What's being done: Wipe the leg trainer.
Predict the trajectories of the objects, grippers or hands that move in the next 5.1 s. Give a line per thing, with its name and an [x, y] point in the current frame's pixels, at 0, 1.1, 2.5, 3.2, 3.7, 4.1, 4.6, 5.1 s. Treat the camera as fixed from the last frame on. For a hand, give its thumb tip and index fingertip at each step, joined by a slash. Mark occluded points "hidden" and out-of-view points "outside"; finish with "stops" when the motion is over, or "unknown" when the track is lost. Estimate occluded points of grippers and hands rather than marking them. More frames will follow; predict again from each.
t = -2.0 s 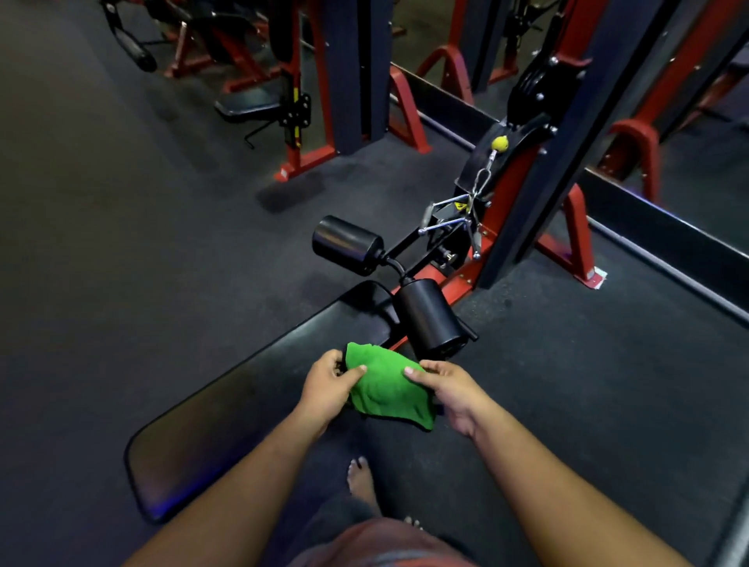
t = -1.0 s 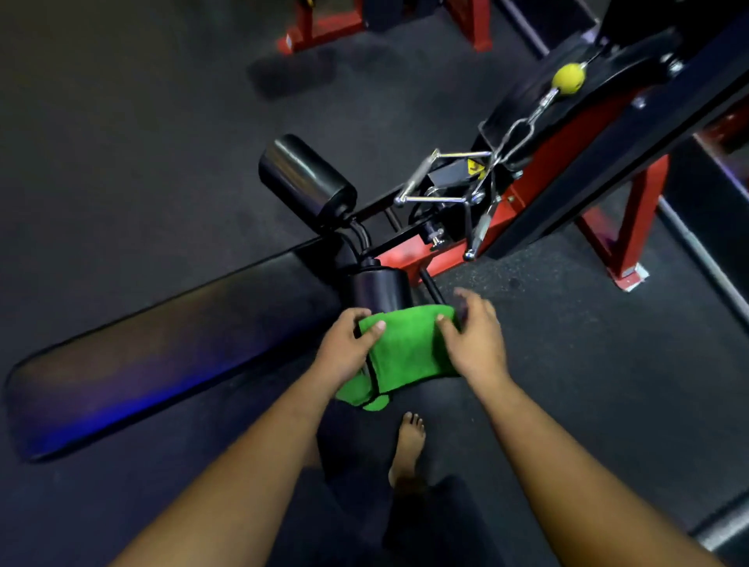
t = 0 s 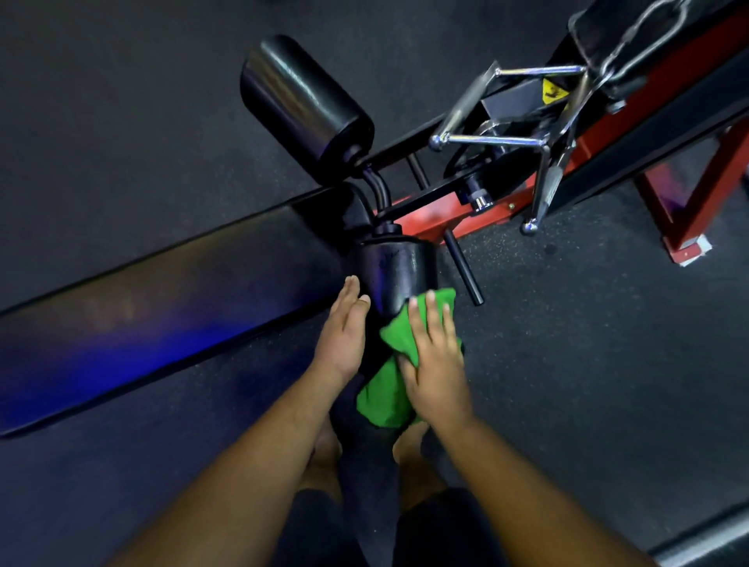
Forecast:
green microfiber cloth: [407, 357] [401, 333] [405, 348] [400, 288] [398, 299] [402, 325] [425, 370] [325, 489]
left hand: [364, 298]/[355, 278] [361, 313]/[350, 283] [367, 322]/[360, 287] [372, 314]/[350, 283] [370, 303]/[352, 281] [371, 298]/[350, 280] [383, 326]/[352, 297] [313, 495]/[308, 398]
right hand: [398, 352]/[414, 294] [391, 337]/[389, 279] [388, 347]/[399, 298] [379, 242]/[408, 205] [366, 275]/[373, 231] [386, 292]/[398, 246] [436, 359]/[446, 319] [327, 460]/[336, 415]

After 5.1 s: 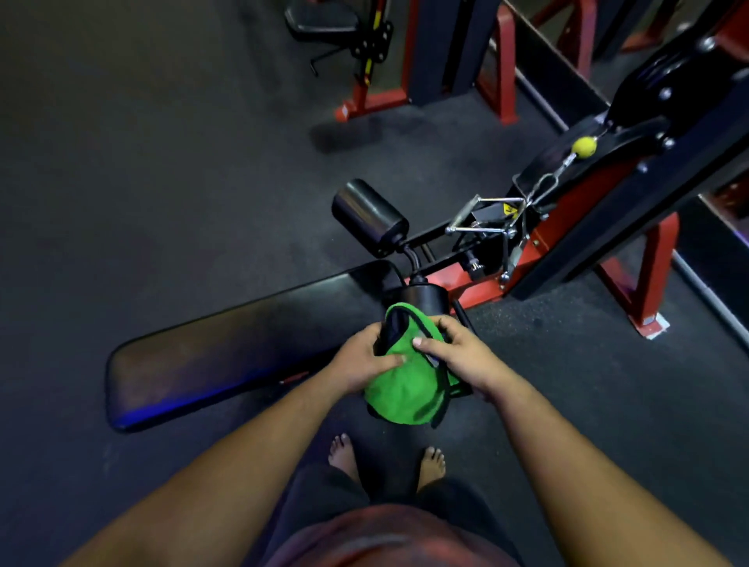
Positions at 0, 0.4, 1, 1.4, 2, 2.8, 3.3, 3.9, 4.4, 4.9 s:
green microfiber cloth: [410, 368] [396, 400] [140, 558] outside outside outside outside [121, 92] [246, 120] [342, 171]
left hand: [407, 362]/[395, 338] [347, 431]/[341, 380] [83, 548]/[94, 524] outside outside outside outside [125, 62]/[142, 73] [248, 102]/[258, 99] [351, 158]/[371, 166]
right hand: [415, 342]/[416, 330] [383, 363]/[394, 374] [152, 410]/[187, 434] outside outside outside outside [115, 88]/[152, 102] [250, 137]/[261, 144] [338, 182]/[344, 194]

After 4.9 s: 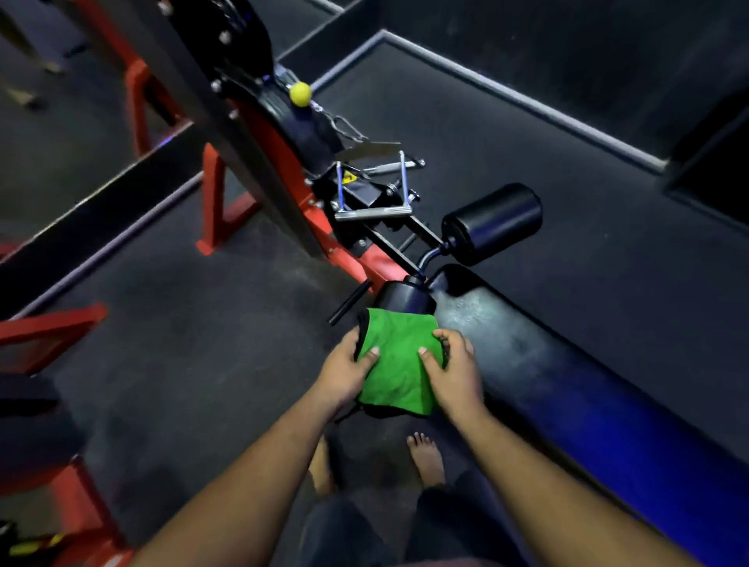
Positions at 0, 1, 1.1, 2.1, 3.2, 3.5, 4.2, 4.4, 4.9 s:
green microfiber cloth: [399, 360] [399, 330] [386, 355] [416, 351] [389, 334] [404, 307] [391, 344] [405, 324] [387, 367]
left hand: [379, 354]/[369, 328] [369, 327]/[369, 308] [369, 328]/[370, 308] [379, 330]/[372, 306] [365, 322]/[353, 303] [359, 330]/[346, 311] [369, 324]/[365, 306] [375, 328]/[371, 305] [379, 345]/[367, 333]
right hand: [421, 355]/[432, 339] [381, 321]/[398, 297] [373, 351]/[390, 326] [424, 316]/[435, 313] [362, 332]/[370, 309] [370, 300]/[378, 281] [372, 339]/[385, 313] [389, 304]/[411, 283] [379, 368]/[386, 336]

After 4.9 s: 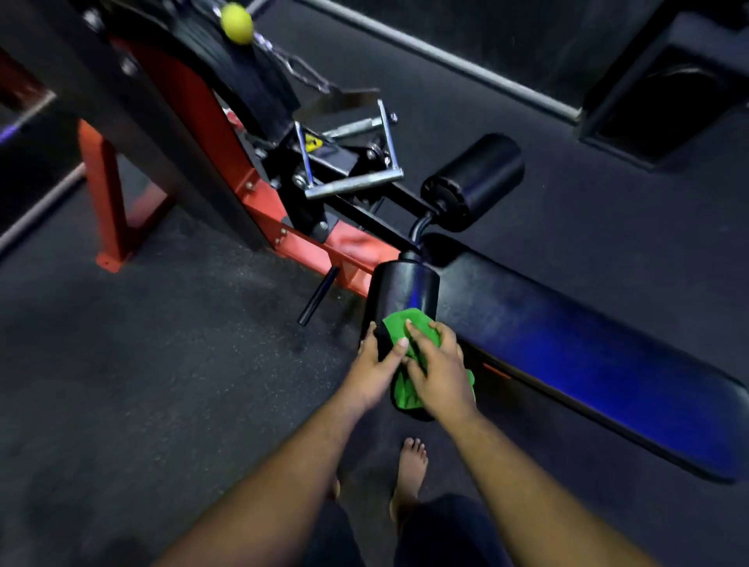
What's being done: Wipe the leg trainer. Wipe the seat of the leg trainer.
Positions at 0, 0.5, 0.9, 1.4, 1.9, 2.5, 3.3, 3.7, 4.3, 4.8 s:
green microfiber cloth: [418, 358] [345, 422] outside outside outside outside outside outside outside outside
left hand: [412, 335]/[381, 324] [330, 418]/[330, 401] outside unknown
right hand: [407, 361]/[408, 323] [357, 389]/[370, 317] outside outside outside outside outside outside outside outside

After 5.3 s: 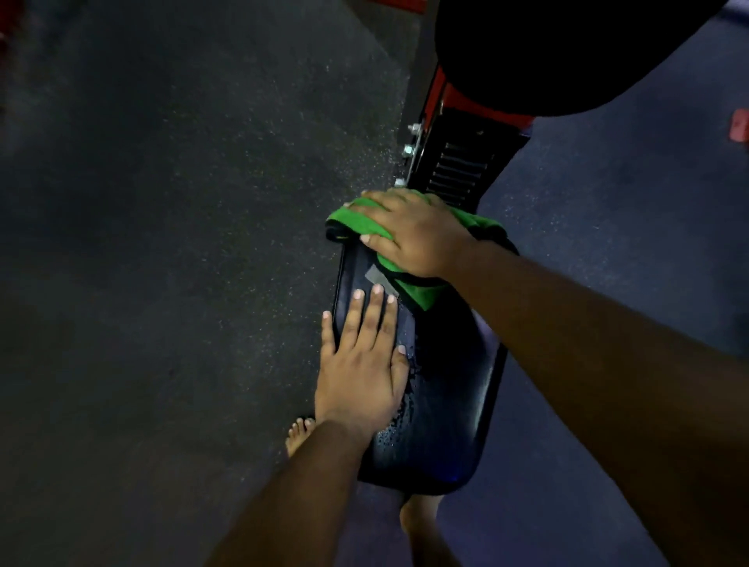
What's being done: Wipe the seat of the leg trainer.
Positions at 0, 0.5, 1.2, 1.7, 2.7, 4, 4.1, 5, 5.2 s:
green microfiber cloth: [412, 243] [423, 244] [430, 372] [379, 407] [433, 443] [500, 306] [483, 380] [457, 332] [450, 332]
left hand: [396, 347]/[384, 299] [398, 347]/[387, 299] [352, 364]/[323, 313] [294, 386]/[271, 332] [335, 378]/[315, 326] [419, 350]/[416, 290] [420, 350]/[415, 290] [368, 374]/[353, 317] [352, 389]/[336, 332]
right hand: [366, 237]/[355, 203] [383, 248]/[366, 210] [382, 375]/[391, 322] [319, 451]/[313, 399] [398, 480]/[383, 427] [469, 291]/[491, 252] [450, 364]/[471, 319] [406, 322]/[427, 272] [399, 316]/[414, 269]

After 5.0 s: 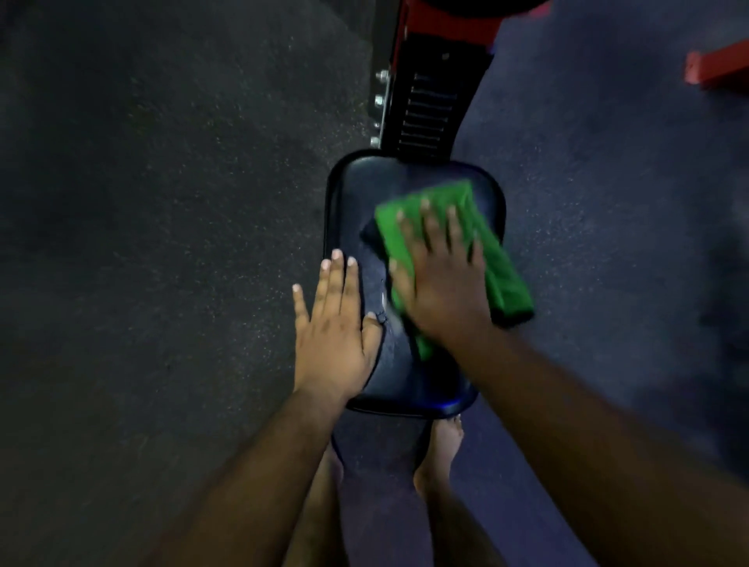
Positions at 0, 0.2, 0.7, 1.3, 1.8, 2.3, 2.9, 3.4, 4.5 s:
green microfiber cloth: [447, 263] [440, 266] [379, 330] [472, 329] [425, 194] [460, 199] [402, 214] [427, 242] [457, 388]
left hand: [367, 314]/[346, 262] [353, 331]/[332, 280] [298, 323]/[264, 276] [383, 307]/[355, 256] [384, 302]/[349, 245] [386, 305]/[355, 249] [382, 304]/[339, 251] [359, 338]/[322, 288] [368, 474]/[323, 361]
right hand: [398, 259]/[412, 211] [391, 257]/[400, 211] [329, 371]/[319, 332] [448, 314]/[460, 268] [367, 185]/[368, 147] [403, 203]/[406, 158] [357, 240]/[343, 199] [370, 248]/[367, 203] [448, 442]/[399, 400]

